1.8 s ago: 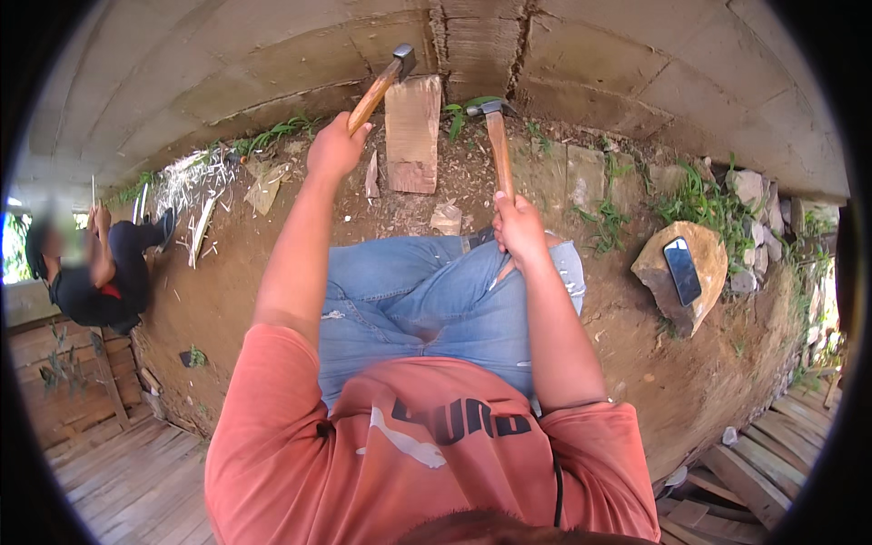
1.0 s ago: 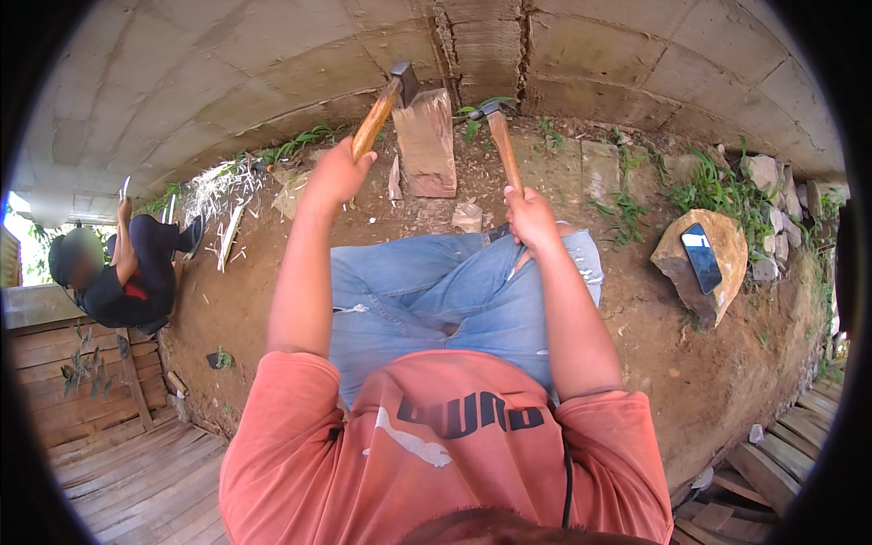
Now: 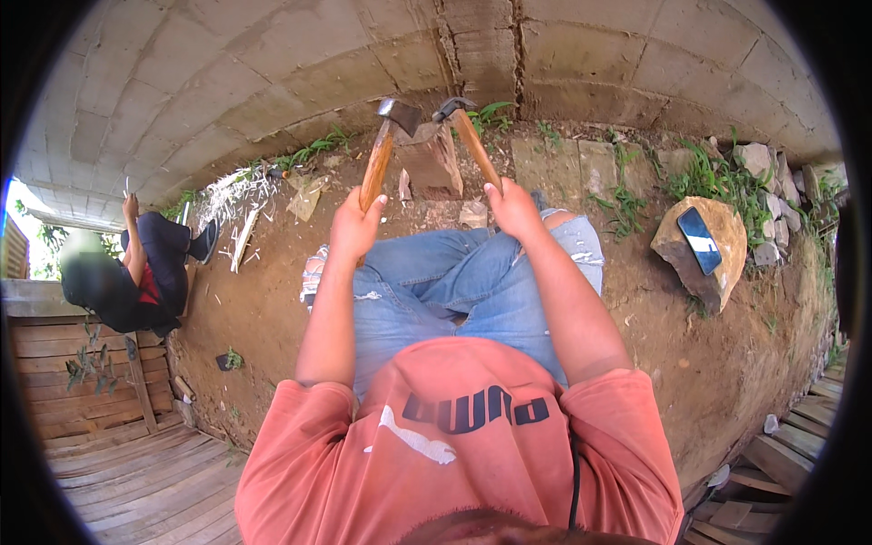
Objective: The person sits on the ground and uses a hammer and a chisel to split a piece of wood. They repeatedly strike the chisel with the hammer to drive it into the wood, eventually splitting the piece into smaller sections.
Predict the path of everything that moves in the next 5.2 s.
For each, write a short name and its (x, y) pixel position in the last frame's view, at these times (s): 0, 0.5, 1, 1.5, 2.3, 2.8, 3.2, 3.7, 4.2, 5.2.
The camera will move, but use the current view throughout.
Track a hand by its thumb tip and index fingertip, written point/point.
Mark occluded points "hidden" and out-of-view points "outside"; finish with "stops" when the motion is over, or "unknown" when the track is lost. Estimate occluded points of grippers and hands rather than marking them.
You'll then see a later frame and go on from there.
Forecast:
small hatchet with wooden handle: (380, 155) (395, 156) (397, 160) (399, 157) (410, 161) stops
claw hammer with wooden handle: (477, 149) (479, 147) (481, 147) (491, 140) (458, 101) (474, 70) (496, 40) (491, 75) (469, 121) (500, 67)
left hand: (383, 199)/(373, 201) (393, 196)/(382, 197) (398, 200)/(386, 200) (399, 200)/(386, 202) (406, 199)/(392, 201) (407, 197)/(392, 199) (406, 197)/(391, 200) (408, 197)/(394, 200) stops
right hand: (487, 185)/(495, 194) (487, 183)/(492, 196) (490, 181)/(494, 196) (498, 178)/(498, 192) (505, 142)/(532, 147) (509, 138)/(533, 141) (515, 126)/(531, 128) (507, 137)/(532, 141) (508, 156)/(529, 155) (514, 136)/(535, 136)

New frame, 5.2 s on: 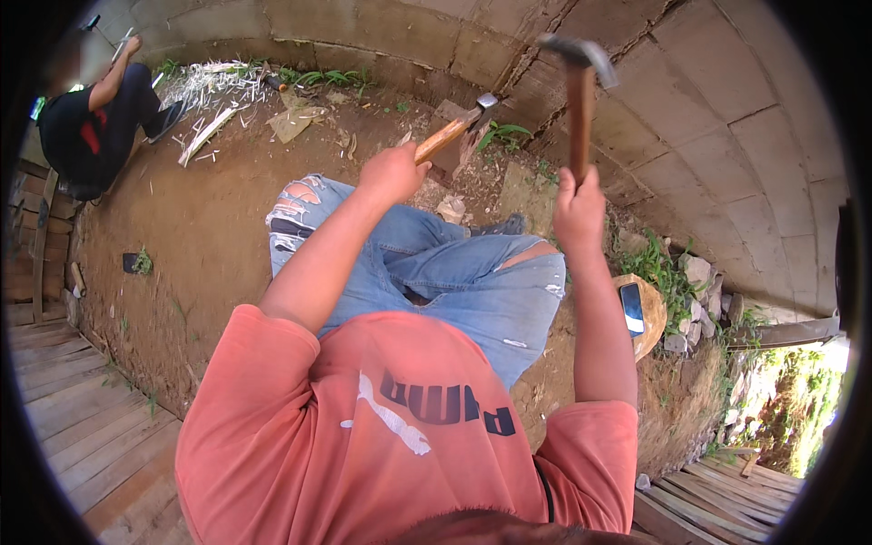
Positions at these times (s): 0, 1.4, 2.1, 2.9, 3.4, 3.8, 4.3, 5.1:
claw hammer with wooden handle: (580, 116) (594, 106) (536, 143) (605, 66) (627, 84) (514, 155) (510, 151) (488, 165)
right hand: (560, 171)/(570, 179) (569, 171)/(578, 177) (554, 186)/(566, 193) (594, 136)/(601, 152) (601, 151)/(598, 164) (522, 201)/(533, 211) (514, 181)/(520, 190) (484, 189)/(483, 204)

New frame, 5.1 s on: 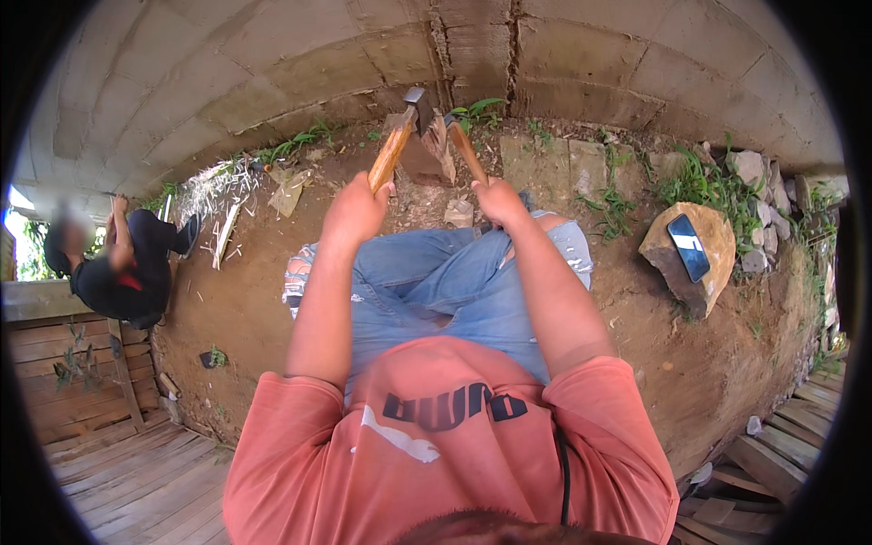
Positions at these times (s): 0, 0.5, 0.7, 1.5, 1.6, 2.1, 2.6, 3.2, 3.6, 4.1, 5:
small hatchet with wooden handle: (392, 146) (382, 133) (375, 132) (391, 144) (392, 145) (399, 148) (407, 148) (407, 150) (413, 149) stops
claw hammer with wooden handle: (467, 154) (463, 153) (462, 155) (462, 153) (463, 153) (501, 116) (491, 113) (512, 49) (480, 104) (509, 93) (480, 138)
left hand: (389, 185)/(371, 190) (378, 177)/(363, 183) (378, 173)/(362, 180) (384, 183)/(367, 184) (387, 183)/(370, 184) (395, 184)/(378, 184) (403, 181)/(387, 182) (403, 182)/(389, 183) (410, 179)/(395, 182) (412, 180)/(397, 185) (418, 175)/(403, 188)
right hand: (474, 180)/(481, 195) (468, 179)/(474, 192) (466, 179)/(473, 194) (467, 180)/(472, 194) (467, 179)/(474, 192) (501, 160)/(503, 170) (523, 159)/(541, 164) (523, 132)/(536, 143) (509, 154)/(527, 155) (526, 150)/(540, 159) (507, 180)/(523, 178)

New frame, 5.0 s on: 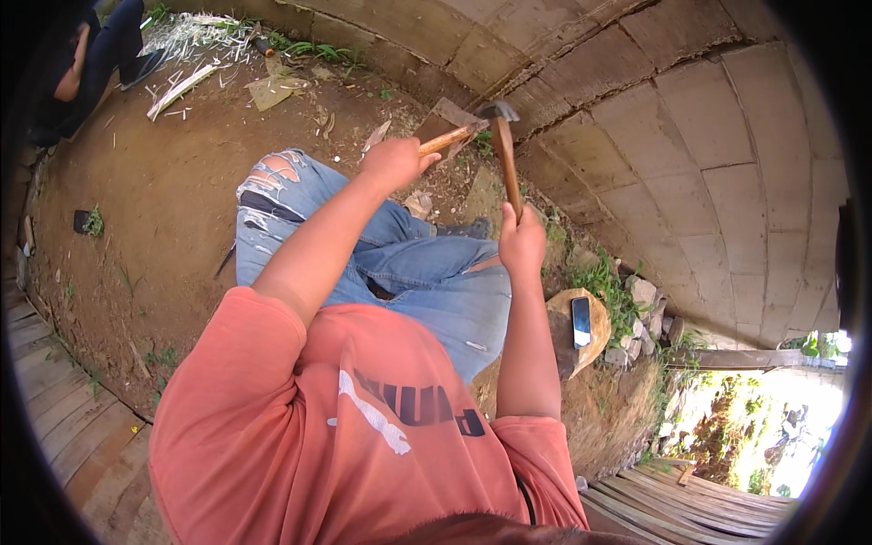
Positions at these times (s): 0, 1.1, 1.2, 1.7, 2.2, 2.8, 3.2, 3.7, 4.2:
small hatchet with wooden handle: (447, 139) (443, 132) (440, 135) (439, 134) (443, 135) (448, 137) (441, 139) (450, 156) (447, 160)
claw hammer with wooden handle: (508, 165) (558, 148) (582, 150) (563, 126) (578, 150) (503, 166) (535, 193) (503, 323) hidden
right hand: (509, 206)/(517, 212) (534, 193)/(534, 201) (539, 192)/(539, 199) (530, 176)/(532, 185) (540, 187)/(546, 192) (502, 207)/(509, 217) (513, 233)/(507, 247) (492, 340)/(492, 347) (504, 235)/(514, 227)

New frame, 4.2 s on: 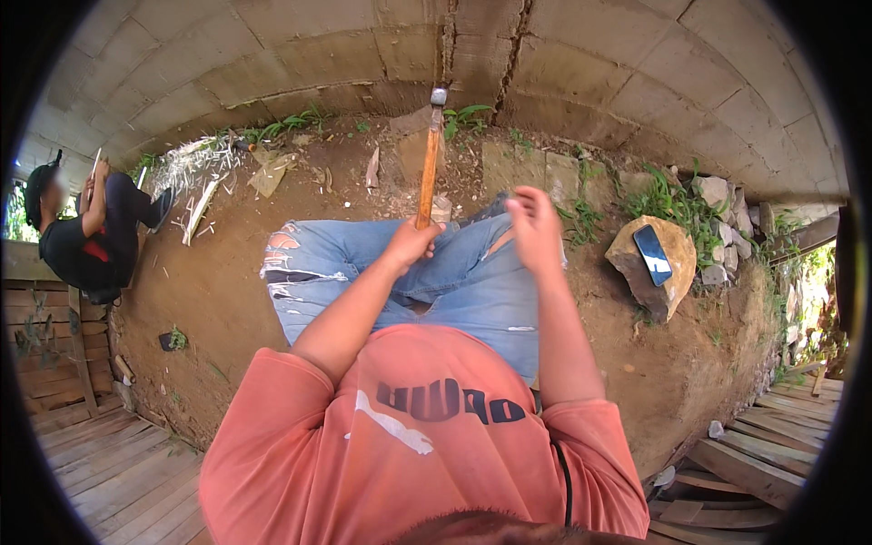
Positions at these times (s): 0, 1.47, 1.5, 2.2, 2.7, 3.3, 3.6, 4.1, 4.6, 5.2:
small hatchet with wooden handle: (431, 161) (443, 161) (436, 166) (455, 172) (461, 166) (451, 172) (444, 181) (443, 180) (442, 173) (448, 165)
block of wood: (418, 146) (410, 136) (409, 133) (383, 119) (383, 119) (383, 119) (383, 119) (383, 119) (380, 123) (382, 139)
left hand: (445, 226)/(435, 230) (452, 224)/(454, 225) (451, 230)/(454, 234) (466, 251)/(455, 238) (296, 223)/(274, 212) (476, 314)/(522, 256) (427, 317)/(482, 259) (333, 135)/(326, 119) (356, 100)/(326, 86) (363, 132)/(373, 108)
right hand: (511, 205)/(522, 191) (423, 180)/(429, 193) (419, 192)/(425, 204) (439, 186)/(442, 190) (440, 175)/(443, 181) (430, 183)/(431, 188) (426, 183)/(427, 188) (428, 175)/(427, 181) (427, 170)/(426, 174) (435, 163)/(433, 167)

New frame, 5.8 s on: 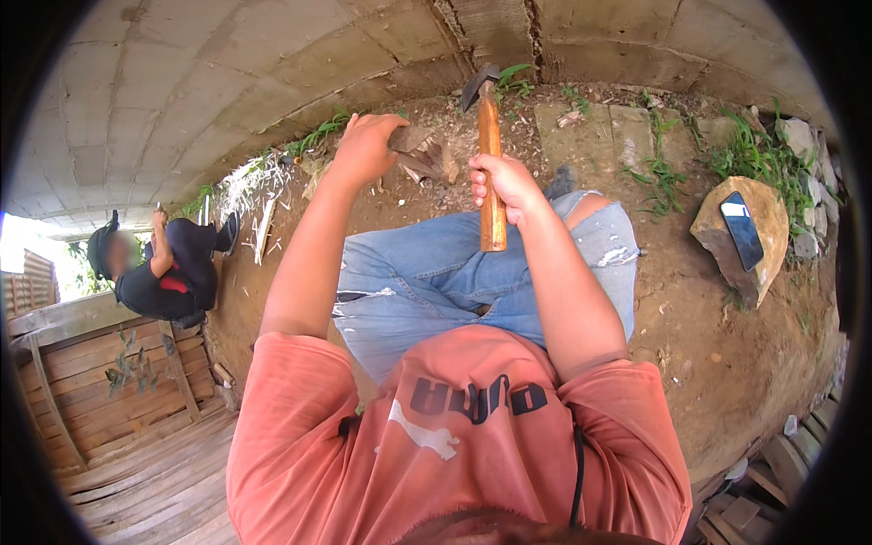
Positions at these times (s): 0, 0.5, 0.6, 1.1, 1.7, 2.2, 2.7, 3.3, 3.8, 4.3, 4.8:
small hatchet with wooden handle: (489, 150) (498, 145) (497, 147) (493, 152) (464, 180) (484, 196) (467, 187) (466, 186) (460, 189) (453, 197) (438, 201)
block of wood: (422, 153) (427, 149) (427, 150) (428, 145) (430, 153) (433, 156) (432, 153) (430, 153) (408, 163) stops
left hand: (391, 154)/(403, 125) (413, 149)/(407, 112) (415, 148)/(407, 112) (413, 141)/(406, 107) (420, 154)/(411, 121) (422, 158)/(412, 125) (425, 158)/(414, 127) (422, 158)/(400, 121) (460, 230)/(502, 252) (455, 232)/(486, 247) (443, 236)/(471, 254)
right hand: (472, 160)/(474, 163) (479, 161)/(483, 164) (478, 161)/(483, 164) (474, 162)/(479, 166) (459, 178)/(463, 208) (477, 193)/(481, 220) (463, 185)/(466, 214) (458, 180)/(463, 210) (455, 185)/(457, 211) (479, 179)/(485, 184) (629, 297)/(638, 300)

